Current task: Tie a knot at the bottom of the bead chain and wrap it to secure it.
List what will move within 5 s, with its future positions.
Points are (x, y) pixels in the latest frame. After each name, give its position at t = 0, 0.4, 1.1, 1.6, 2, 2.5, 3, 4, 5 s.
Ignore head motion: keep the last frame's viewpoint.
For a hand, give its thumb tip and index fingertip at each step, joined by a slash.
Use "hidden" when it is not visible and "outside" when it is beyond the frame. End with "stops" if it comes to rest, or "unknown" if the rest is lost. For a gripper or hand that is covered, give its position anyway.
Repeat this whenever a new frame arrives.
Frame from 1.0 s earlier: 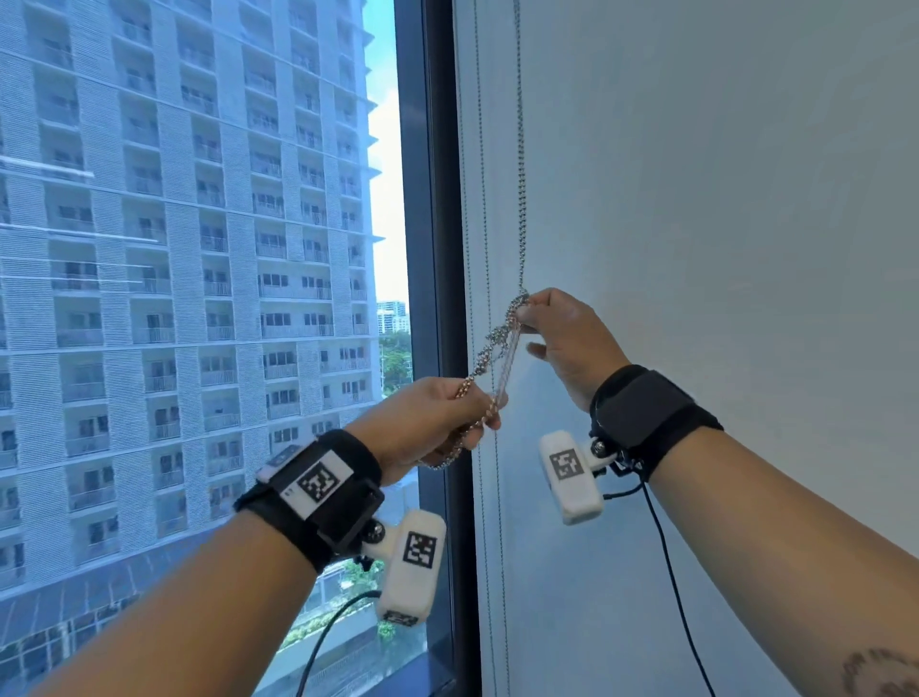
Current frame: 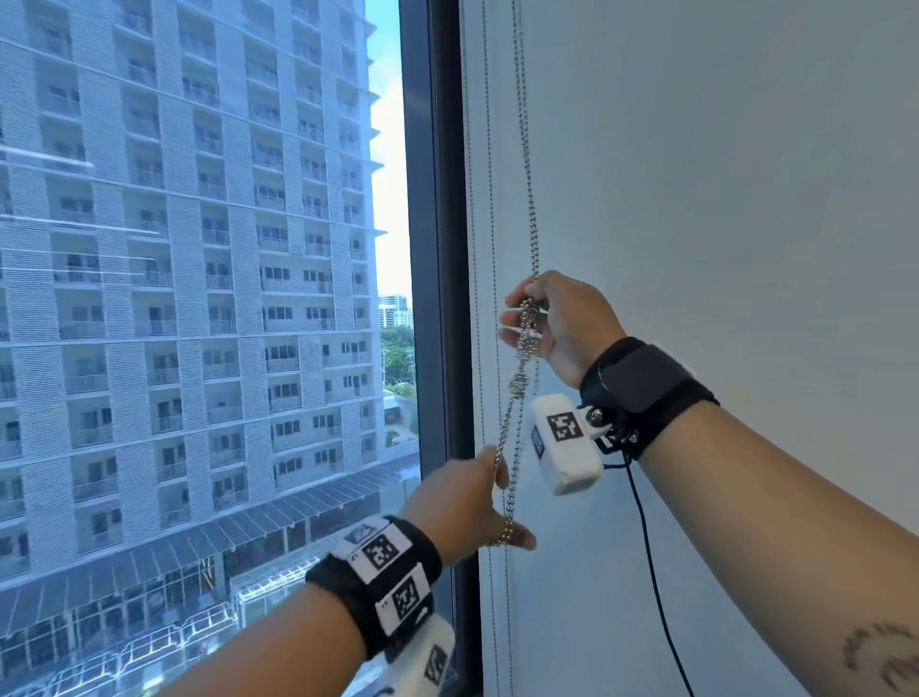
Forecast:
silver bead chain: (526, 345) (535, 362) (531, 312) (439, 112) (418, 101) (445, 96) (446, 86) (440, 326) (511, 369)
left hand: (539, 541)/(503, 477) (493, 453)/(490, 466) (511, 238)/(497, 275) (359, 180)/(392, 163) unknown
right hand: (529, 296)/(513, 297) (518, 309)/(508, 317) (561, 347)/(551, 359) (457, 88)/(451, 72) (432, 101)/(426, 76) (445, 126)/(463, 105) (437, 101)/(442, 130) (458, 170)/(452, 187) (494, 334)/(485, 342)

